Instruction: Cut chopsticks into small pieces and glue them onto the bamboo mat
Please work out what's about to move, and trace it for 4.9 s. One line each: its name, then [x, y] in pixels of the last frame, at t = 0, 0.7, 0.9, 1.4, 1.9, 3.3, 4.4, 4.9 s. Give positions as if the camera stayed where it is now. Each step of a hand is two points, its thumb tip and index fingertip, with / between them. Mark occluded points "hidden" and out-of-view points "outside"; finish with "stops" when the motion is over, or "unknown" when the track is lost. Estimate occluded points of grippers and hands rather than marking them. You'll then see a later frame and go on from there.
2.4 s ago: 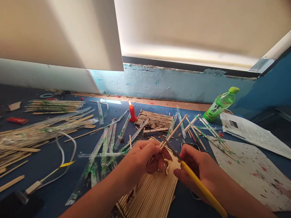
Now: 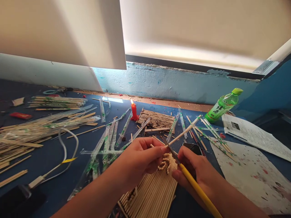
red and yellow scissors: [183, 167] [183, 166] [184, 167] [184, 166] [183, 166] [210, 141] hidden [229, 148]
wooden chopstick: [182, 134] [181, 137] [181, 138] [182, 135] [181, 137] [179, 127] [186, 149] [182, 161]
left hand: [170, 145]/[164, 154] [173, 149]/[168, 156] [173, 151]/[167, 159] [171, 144]/[170, 152] [172, 146]/[166, 154] [164, 142]/[163, 157] [172, 152]/[166, 171] [176, 152]/[190, 195]
right hand: [170, 175]/[181, 172] [171, 177]/[177, 171] [171, 175]/[179, 175] [172, 170]/[181, 168] [171, 173]/[177, 170] [197, 141]/[190, 145] unknown

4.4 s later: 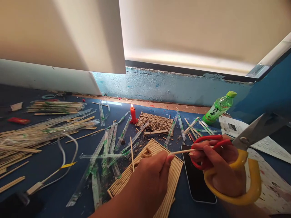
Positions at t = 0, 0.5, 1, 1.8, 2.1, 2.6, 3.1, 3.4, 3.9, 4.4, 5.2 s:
red and yellow scissors: hidden [224, 149] [219, 150] [187, 165] [185, 168] [185, 169] [184, 170] [184, 167] [184, 168] [183, 168] [182, 159]
wooden chopstick: [184, 151] [180, 162] [179, 164] [172, 134] [176, 142] [177, 146] [177, 141] [176, 141] [178, 140] hidden hidden
left hand: [171, 155]/[165, 173] [174, 154]/[188, 196] [174, 160]/[186, 203] [162, 149]/[157, 163] [165, 157]/[162, 165] [166, 159]/[160, 166] [166, 155]/[162, 168] [164, 144]/[170, 165] [169, 148]/[163, 167] [168, 157]/[160, 173] [172, 157]/[169, 172]

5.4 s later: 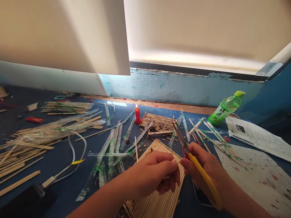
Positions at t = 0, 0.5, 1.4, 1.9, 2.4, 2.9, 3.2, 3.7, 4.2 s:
red and yellow scissors: [191, 157] [194, 149] [205, 134] [206, 137] [209, 141] stops
wooden chopstick: [136, 150] [136, 150] [136, 150] [136, 150] [136, 150] [136, 150] [136, 150] [140, 180] [151, 152]
short chopstick piece: hidden [171, 157] [170, 174] [168, 205] [169, 207] [169, 207] [169, 207] hidden hidden
left hand: [180, 165]/[178, 184] [177, 161]/[177, 178] [174, 174]/[172, 179] [165, 192]/[172, 195] [173, 176]/[169, 185] [167, 154]/[161, 161] [148, 142]/[139, 146] [141, 153]/[139, 148] [155, 138]/[150, 127]
right hand: [179, 162]/[190, 165] [186, 150]/[196, 146] [202, 138]/[209, 134] [202, 138]/[208, 134] [195, 183]/[191, 182] [190, 210]/outside [189, 208]/[190, 216] [172, 199]/[169, 196] [174, 204]/[172, 203]

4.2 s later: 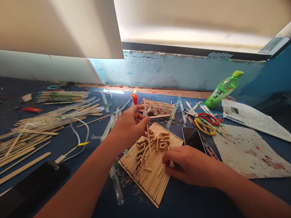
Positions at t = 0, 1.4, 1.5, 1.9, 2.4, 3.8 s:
wooden chopstick: [147, 127] outside outside [267, 133] [271, 138] [283, 145]
left hand: [152, 118]/[147, 109] outside/[251, 183] outside/[249, 180] outside/[247, 178] outside/[245, 179] outside/[243, 178]
right hand: [169, 169]/[168, 169] [286, 137]/[281, 158] [283, 131]/[278, 152] [243, 124]/[246, 143] [248, 128]/[249, 147] [253, 134]/[259, 153]

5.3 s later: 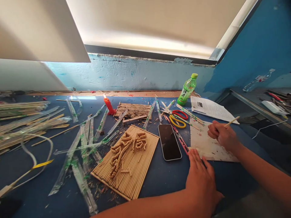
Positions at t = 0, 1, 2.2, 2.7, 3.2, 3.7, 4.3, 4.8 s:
wooden chopstick: hidden [155, 103] [194, 90] [211, 117] hidden hidden [217, 123] [219, 127]
left hand: [224, 192]/[204, 158] [146, 137]/[145, 141] [164, 151]/[164, 152] [224, 173]/[202, 143] [219, 168]/[196, 140] stops

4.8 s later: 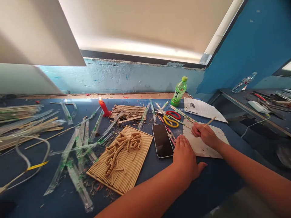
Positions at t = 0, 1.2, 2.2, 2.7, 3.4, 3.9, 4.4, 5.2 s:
wooden chopstick: [207, 124] [128, 156] [130, 124] [148, 112] [148, 114] [146, 116] [146, 115] [143, 116]
short chopstick piece: hidden hidden [128, 132] [134, 130] [136, 137] stops
left hand: [207, 162]/[187, 138] [90, 105]/[102, 141] [128, 121]/[131, 125] [135, 131]/[136, 131] [140, 133]/[138, 136] [140, 138]/[141, 138] stops
right hand: [192, 124]/[191, 131] [119, 175]/[120, 173] [132, 138]/[132, 134] [146, 114]/[143, 122] [144, 113]/[143, 123] [142, 115]/[142, 125] [142, 116]/[142, 126] [148, 110]/[141, 117]

